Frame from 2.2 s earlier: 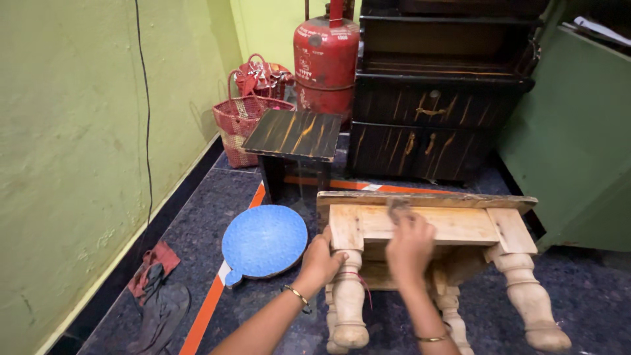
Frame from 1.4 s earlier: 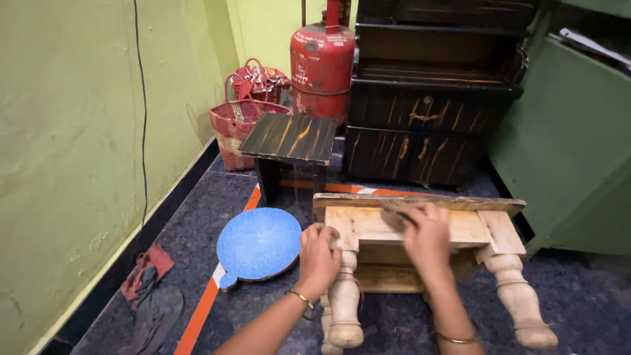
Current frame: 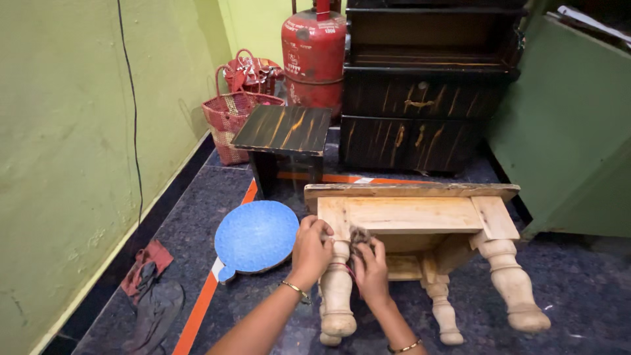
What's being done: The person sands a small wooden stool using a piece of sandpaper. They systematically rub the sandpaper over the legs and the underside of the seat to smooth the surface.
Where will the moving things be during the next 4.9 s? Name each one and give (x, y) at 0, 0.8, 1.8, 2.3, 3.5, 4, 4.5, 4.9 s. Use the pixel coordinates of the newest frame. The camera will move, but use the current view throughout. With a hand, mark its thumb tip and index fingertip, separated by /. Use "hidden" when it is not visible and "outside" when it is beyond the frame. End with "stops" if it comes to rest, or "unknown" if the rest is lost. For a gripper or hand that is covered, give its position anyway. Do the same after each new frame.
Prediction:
brown piece of sandpaper: (360, 238) (509, 245) (459, 245) (484, 220) (465, 247) (455, 252) (444, 258) (430, 269)
left hand: (330, 241)/(328, 234) (339, 242)/(337, 226) (362, 248)/(356, 227) (356, 248)/(353, 227) (353, 250)/(352, 229) (352, 252)/(351, 230) stops
right hand: (356, 257)/(359, 247) (529, 251)/(513, 234) (455, 260)/(456, 257) (469, 238)/(476, 218) (463, 250)/(485, 240) (455, 257)/(475, 246) (446, 259)/(467, 249) (430, 269)/(439, 258)

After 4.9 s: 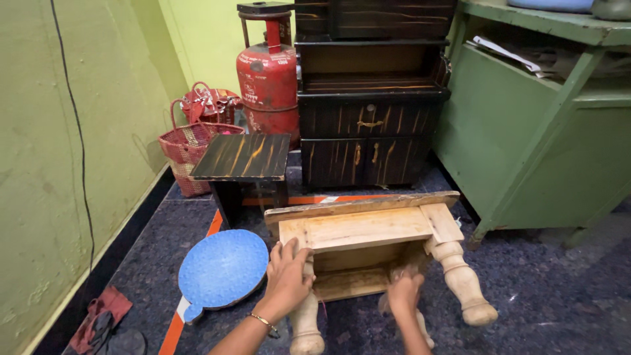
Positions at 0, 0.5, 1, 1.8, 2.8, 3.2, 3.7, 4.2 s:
brown piece of sandpaper: (396, 281) (315, 266) (337, 259) (316, 259) (337, 269) (329, 279) (330, 278) (318, 274)
left hand: (311, 279)/(310, 252) (296, 274)/(281, 242) (294, 277)/(281, 246) (293, 278)/(281, 248) (291, 277)/(280, 251) (291, 279)/(280, 253) stops
right hand: (396, 281)/(403, 268) (336, 278)/(325, 261) (351, 265)/(354, 245) (333, 277)/(322, 258) (344, 275)/(346, 262) (344, 286)/(331, 269) (343, 287)/(326, 271) (323, 289)/(318, 270)

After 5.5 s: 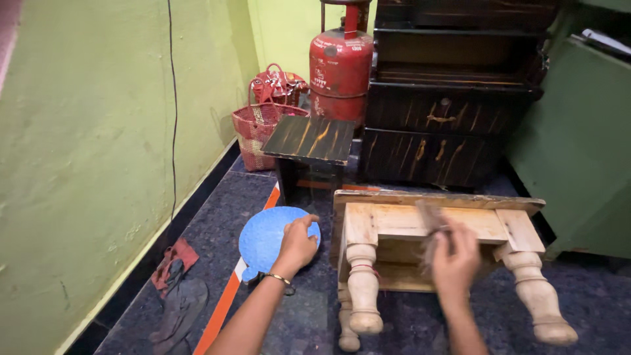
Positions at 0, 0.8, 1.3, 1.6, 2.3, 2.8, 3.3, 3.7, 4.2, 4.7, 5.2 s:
brown piece of sandpaper: (434, 232) (438, 238) (367, 239) (462, 219) (352, 243) (364, 240) (378, 238) (390, 236) (337, 256) (303, 266) (298, 279)
left hand: (314, 237)/(316, 218) (321, 237)/(320, 218) (328, 240)/(327, 218) (328, 239)/(327, 219) (324, 239)/(324, 218) (324, 239)/(323, 218) (325, 235)/(324, 215) (326, 235)/(325, 224) (332, 223)/(329, 221) (349, 250)/(352, 244) (347, 252)/(351, 248)
right hand: (441, 234)/(444, 215) (448, 217)/(440, 202) (379, 238)/(366, 227) (466, 228)/(470, 212) (354, 257)/(345, 251) (365, 254)/(357, 245) (328, 256)/(325, 248) (398, 233)/(394, 221) (370, 270)/(371, 261) (370, 274)/(371, 266) (369, 274)/(369, 267)

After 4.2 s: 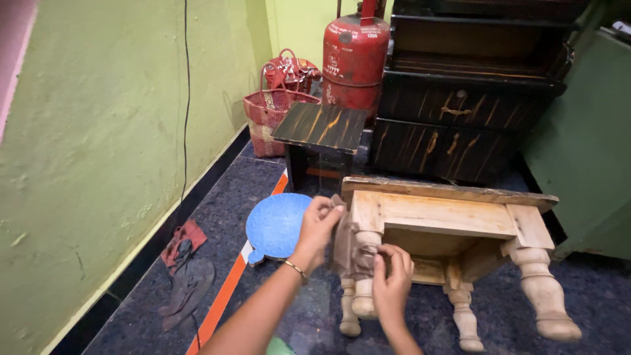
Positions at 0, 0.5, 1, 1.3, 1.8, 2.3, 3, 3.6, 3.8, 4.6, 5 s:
brown piece of sandpaper: (345, 242) (311, 249) (306, 262) (294, 265) (309, 236) (333, 248) (347, 257) (351, 253) (345, 265) (346, 261) (339, 266)
left hand: (342, 209)/(338, 207) (358, 237)/(361, 231) (355, 239)/(360, 235) (336, 243)/(338, 242) (358, 218)/(361, 216) (341, 206)/(343, 203) (352, 238)/(353, 231) (354, 238)/(359, 236) (349, 239)/(350, 236) (352, 234)/(350, 233) (346, 233)/(342, 233)

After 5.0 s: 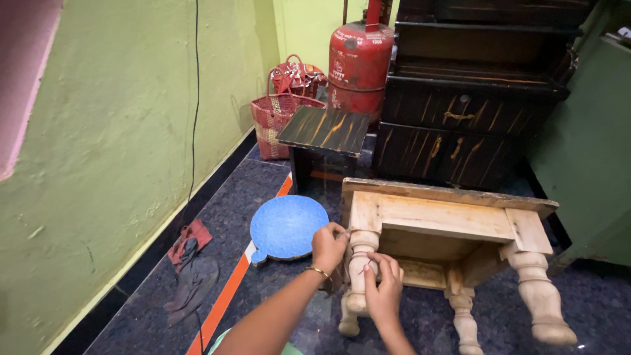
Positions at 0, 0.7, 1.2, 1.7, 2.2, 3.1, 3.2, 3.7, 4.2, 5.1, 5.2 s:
brown piece of sandpaper: (337, 266) (344, 272) (337, 277) (335, 274) (342, 300) (384, 271) (385, 273) hidden hidden (389, 267) (386, 284)
left hand: (345, 233)/(342, 234) (357, 234)/(359, 235) (347, 235)/(346, 234) (345, 235)/(344, 234) (357, 265)/(351, 263) (359, 247)/(351, 239) (360, 247)/(350, 238) (354, 248)/(350, 239) (355, 239)/(351, 245) stops
right hand: (368, 268)/(370, 256) (368, 268)/(370, 255) (367, 268)/(369, 255) (369, 266)/(371, 255) (368, 284)/(369, 272) (391, 255)/(389, 248) (390, 257)/(388, 250) (373, 266)/(368, 260) (377, 267)/(375, 261) (392, 254)/(385, 251) (375, 263)/(373, 255)

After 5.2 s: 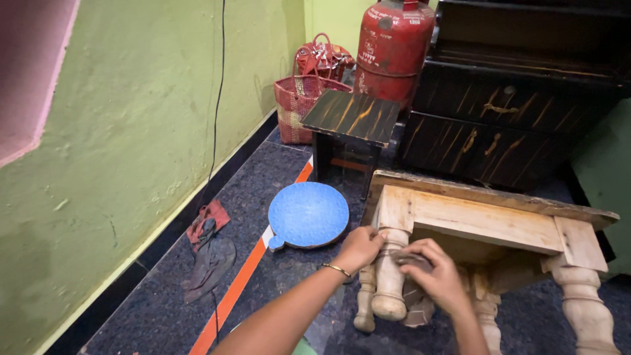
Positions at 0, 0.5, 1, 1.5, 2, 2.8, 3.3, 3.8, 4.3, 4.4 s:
brown piece of sandpaper: (416, 288) (432, 285) (415, 265) (413, 293) (357, 303) (359, 291) (445, 252) (581, 316) (620, 354) outside
left hand: (385, 237)/(379, 238) (385, 241)/(378, 236) (383, 242)/(377, 236) (382, 243)/(378, 236) (365, 260)/(362, 252) (374, 260)/(368, 256) (441, 253)/(437, 243) (530, 288)/(533, 262) (561, 322)/(556, 314) (561, 329)/(555, 320)
right hand: (405, 264)/(403, 255) (423, 259)/(420, 252) (416, 260)/(412, 254) (411, 265)/(406, 262) (396, 275)/(382, 267) (388, 263)/(378, 256) (463, 260)/(462, 244) (616, 284)/(620, 264) outside outside

